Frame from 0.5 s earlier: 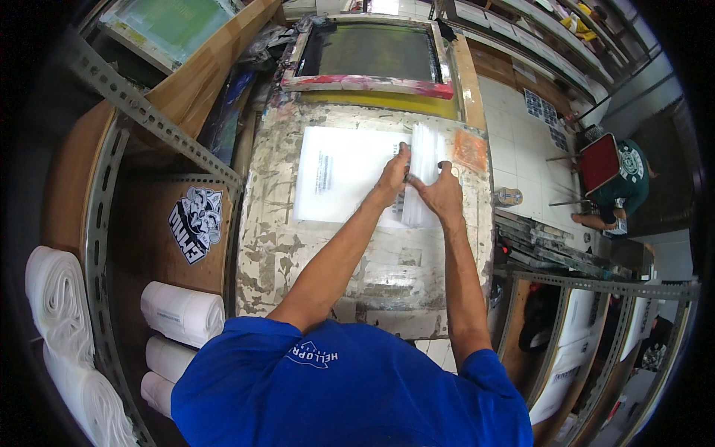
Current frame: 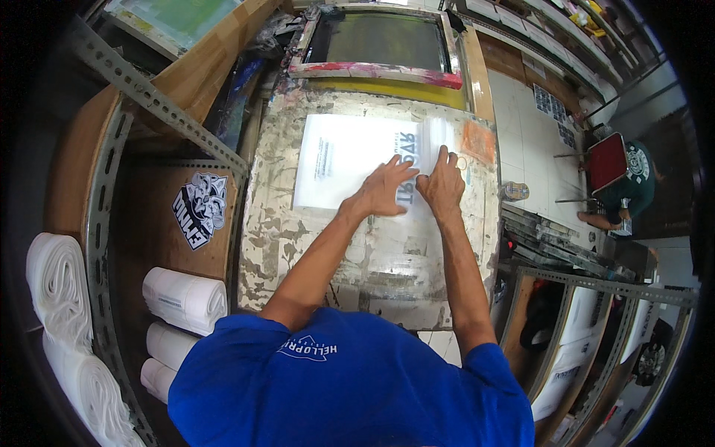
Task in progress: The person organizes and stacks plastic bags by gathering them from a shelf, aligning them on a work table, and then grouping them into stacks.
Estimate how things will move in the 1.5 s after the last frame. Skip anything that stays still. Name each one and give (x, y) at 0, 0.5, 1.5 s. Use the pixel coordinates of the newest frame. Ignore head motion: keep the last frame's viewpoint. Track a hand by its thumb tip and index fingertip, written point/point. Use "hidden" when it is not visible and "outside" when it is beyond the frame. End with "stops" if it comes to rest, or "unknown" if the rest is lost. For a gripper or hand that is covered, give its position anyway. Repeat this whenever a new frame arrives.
stack of white printed plastic bags: (372, 163) (374, 162) (393, 162)
left hand: (402, 204)/(413, 171) (388, 215)/(403, 191) (393, 201)/(407, 182)
right hand: (425, 179)/(443, 153) (435, 178)/(451, 154) (462, 234)/(490, 209)

